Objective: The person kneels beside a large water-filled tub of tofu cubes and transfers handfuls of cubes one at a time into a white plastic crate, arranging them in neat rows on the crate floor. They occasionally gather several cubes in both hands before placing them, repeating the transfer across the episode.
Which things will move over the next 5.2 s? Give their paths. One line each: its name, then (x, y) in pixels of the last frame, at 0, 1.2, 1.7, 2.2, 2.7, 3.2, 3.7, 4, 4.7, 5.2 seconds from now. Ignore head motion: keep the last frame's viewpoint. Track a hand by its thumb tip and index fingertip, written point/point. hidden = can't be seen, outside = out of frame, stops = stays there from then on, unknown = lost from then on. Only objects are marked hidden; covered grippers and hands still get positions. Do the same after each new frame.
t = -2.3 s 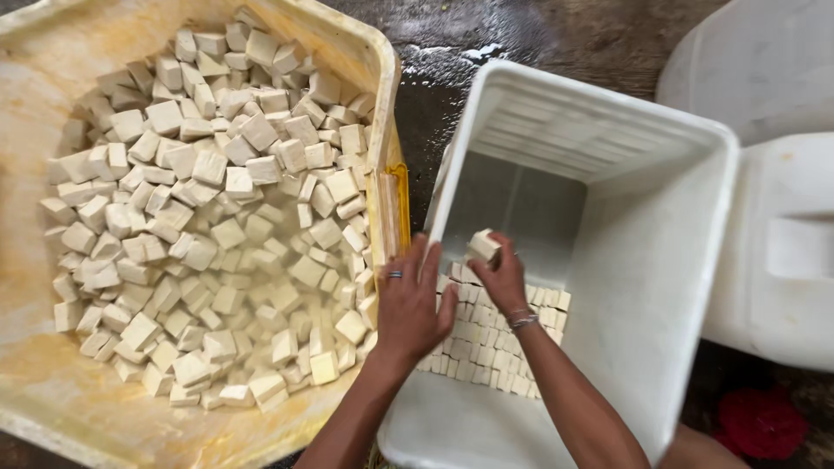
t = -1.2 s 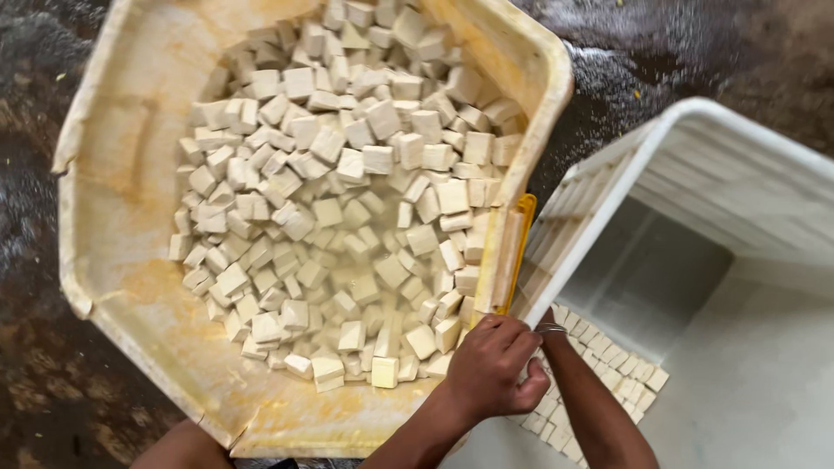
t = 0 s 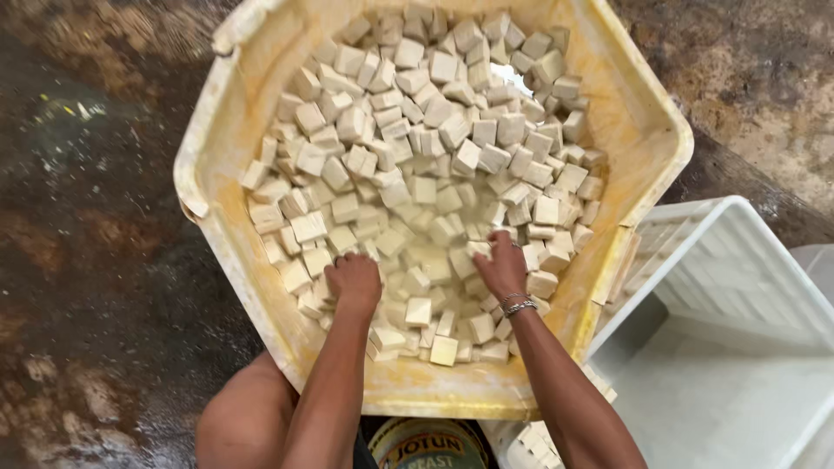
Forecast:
handful of tofu cubes: (482, 249) (488, 242) (486, 253) (447, 235) (382, 231) (385, 244) (426, 236) (429, 226) (563, 262) (640, 364)
handful of tofu cubes: hidden (351, 259) (363, 266) (361, 314) (376, 331) (377, 319) (380, 317) (397, 315) (442, 321) (400, 301)
left hand: (377, 276)/(366, 262) (352, 291)/(355, 275) (355, 288)/(359, 270) (349, 326)/(367, 311) (363, 350)/(389, 314) (363, 347)/(382, 308) (374, 342)/(385, 303) (408, 324)/(402, 298) (460, 337)/(436, 299) (418, 298)/(392, 283)
right hand: (471, 250)/(488, 234) (475, 245)/(492, 224) (467, 271)/(470, 243) (438, 239)/(451, 209) (379, 248)/(384, 225) (388, 272)/(384, 240) (426, 257)/(425, 232) (440, 250)/(424, 214) (558, 285)/(569, 240) (627, 375)/(643, 348)

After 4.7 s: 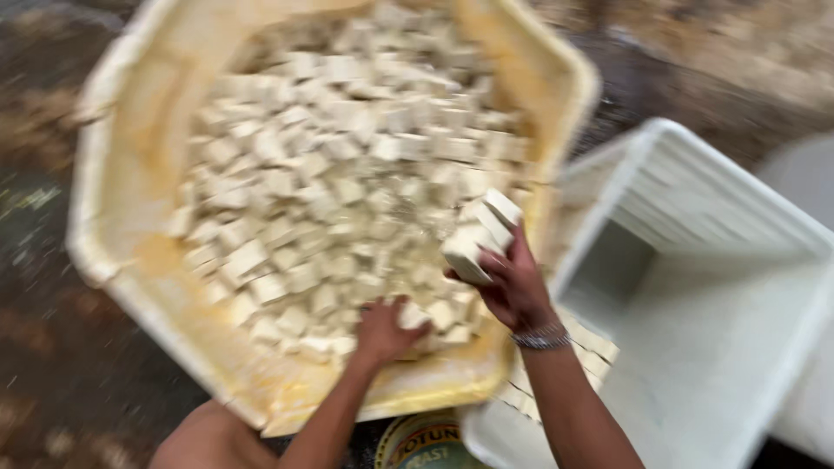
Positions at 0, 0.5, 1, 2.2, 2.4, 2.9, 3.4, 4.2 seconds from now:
handful of tofu cubes: (482, 234) (628, 313) (582, 335) (611, 336) stops
handful of tofu cubes: (412, 317) (368, 307) (317, 325) (455, 357) (517, 398) (615, 458) (626, 452) (635, 391)
left hand: (430, 328)/(403, 297) (382, 300)/(358, 290) (327, 305)/(323, 304) (422, 335)/(440, 314) (473, 349)/(511, 352) (589, 401)/(609, 421) (612, 402)/(606, 396) (626, 413)/(590, 360)
right hand: (483, 258)/(494, 210) (617, 327)/(628, 297) (578, 342)/(575, 329) (499, 444)/(517, 383) (525, 458)/(524, 404) outside/(628, 463) outside/(636, 440) (618, 418)/(644, 361)

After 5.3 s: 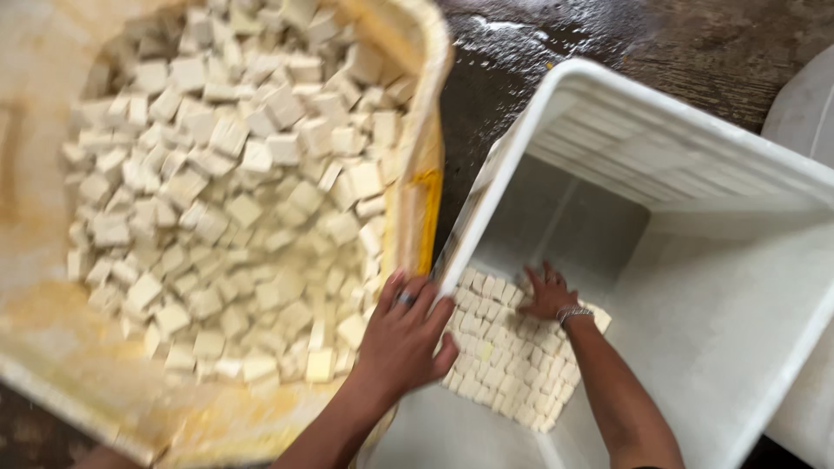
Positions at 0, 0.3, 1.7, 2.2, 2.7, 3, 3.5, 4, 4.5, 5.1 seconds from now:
handful of tofu cubes: hidden hidden (352, 185) (368, 207) (354, 224) (343, 201) (323, 219) (324, 235) (326, 240) (327, 260)
handful of tofu cubes: hidden hidden (222, 251) (243, 269) (259, 275) (265, 279) (203, 249) (251, 267) (260, 269) (236, 249)
left hand: (447, 332)/(447, 299) (461, 315)/(460, 287) (223, 259)/(216, 236) (241, 273)/(234, 262) (263, 292)/(260, 261) (269, 296)/(270, 267) (208, 274)/(200, 239) (247, 295)/(250, 260) (257, 294)/(257, 257) (235, 273)/(242, 239)
right hand: (514, 314)/(524, 265) (529, 240)/(534, 221) (357, 208)/(365, 185) (367, 218)/(370, 195) (349, 237)/(352, 207) (335, 209)/(342, 184) (314, 251)/(318, 216) (326, 240)/(325, 213) (331, 269)/(319, 236) (328, 283)/(326, 250)

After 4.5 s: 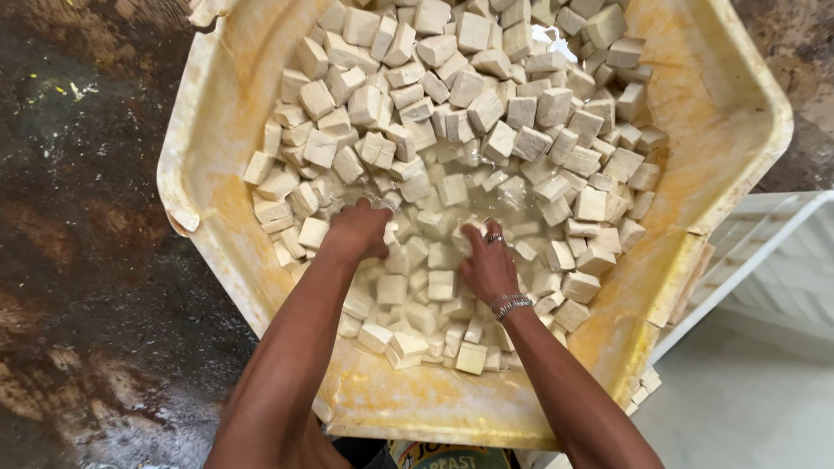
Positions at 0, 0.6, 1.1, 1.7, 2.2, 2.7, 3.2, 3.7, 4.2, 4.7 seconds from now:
handful of tofu cubes: (472, 233) (471, 254) (480, 263) (471, 179) (457, 179) (525, 192) (664, 335) (578, 322) hidden hidden
handful of tofu cubes: (390, 234) (390, 210) (414, 288) (413, 287) (447, 284) (435, 288) (429, 291) (409, 291) (407, 288) (478, 335)
left hand: (382, 259)/(386, 221) (390, 235)/(389, 200) (401, 308)/(418, 276) (405, 309)/(424, 267) (450, 295)/(452, 271) (444, 314)/(429, 265) (448, 312)/(418, 259) (422, 297)/(406, 276) (393, 256)/(420, 270) (448, 301)/(487, 290)
right hand: (465, 262)/(467, 226) (462, 275)/(476, 244) (471, 286)/(478, 253) (454, 193)/(479, 165) (429, 202)/(463, 150) (503, 217)/(547, 166) (649, 338)/(685, 315) (568, 330)/(570, 300) (571, 305)/(568, 297) (575, 303)/(584, 295)

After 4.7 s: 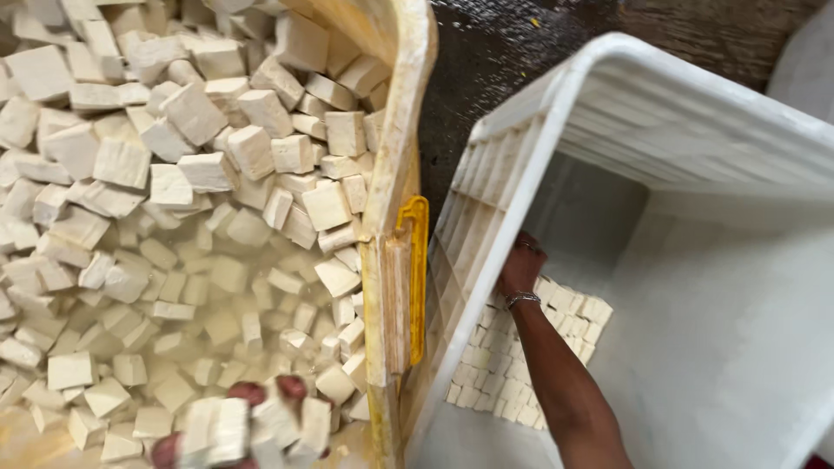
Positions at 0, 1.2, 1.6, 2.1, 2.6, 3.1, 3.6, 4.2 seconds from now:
handful of tofu cubes: (248, 427) outside outside outside outside outside outside (543, 322)
left hand: (181, 413)/(253, 360) outside outside outside outside outside outside/(549, 461) (499, 420)/(484, 378)
right hand: (490, 252)/(500, 236) outside outside/(576, 466) outside outside outside outside (528, 341)/(566, 295)

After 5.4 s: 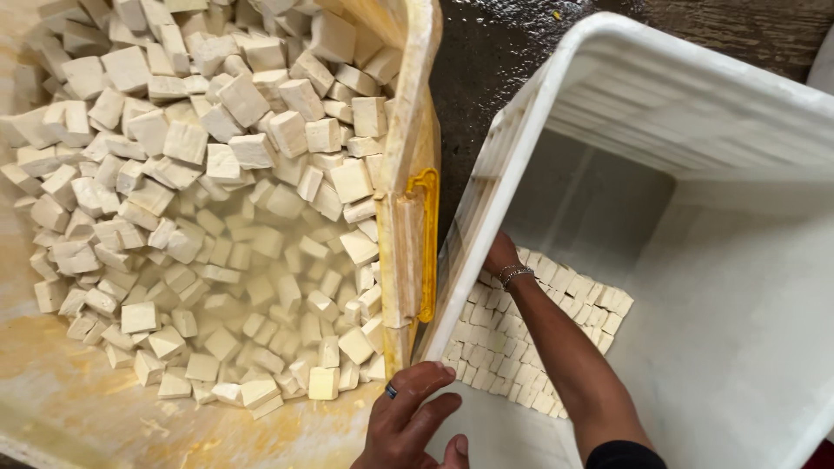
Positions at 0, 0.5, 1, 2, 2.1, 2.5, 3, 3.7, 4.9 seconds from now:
handful of tofu cubes: hidden hidden hidden hidden (253, 252) (303, 208) (326, 215) (335, 255) (285, 265)
handful of tofu cubes: hidden hidden hidden hidden (201, 287) (226, 289) (232, 297) (251, 299) (307, 323)
left hand: (457, 434)/(451, 401) (456, 432)/(456, 401) (477, 396)/(471, 372) (142, 294)/(150, 288) (179, 284)/(187, 278) (207, 288)/(210, 272) (223, 313)/(220, 296) (239, 328)/(247, 316) (305, 352)/(311, 311)
right hand: (459, 240)/(463, 225) (463, 251)/(466, 237) (507, 203)/(517, 187) (242, 256)/(252, 238) (249, 259)/(262, 248) (290, 220)/(305, 202) (327, 229)/(323, 195) (337, 278)/(326, 252) (290, 288)/(277, 242)

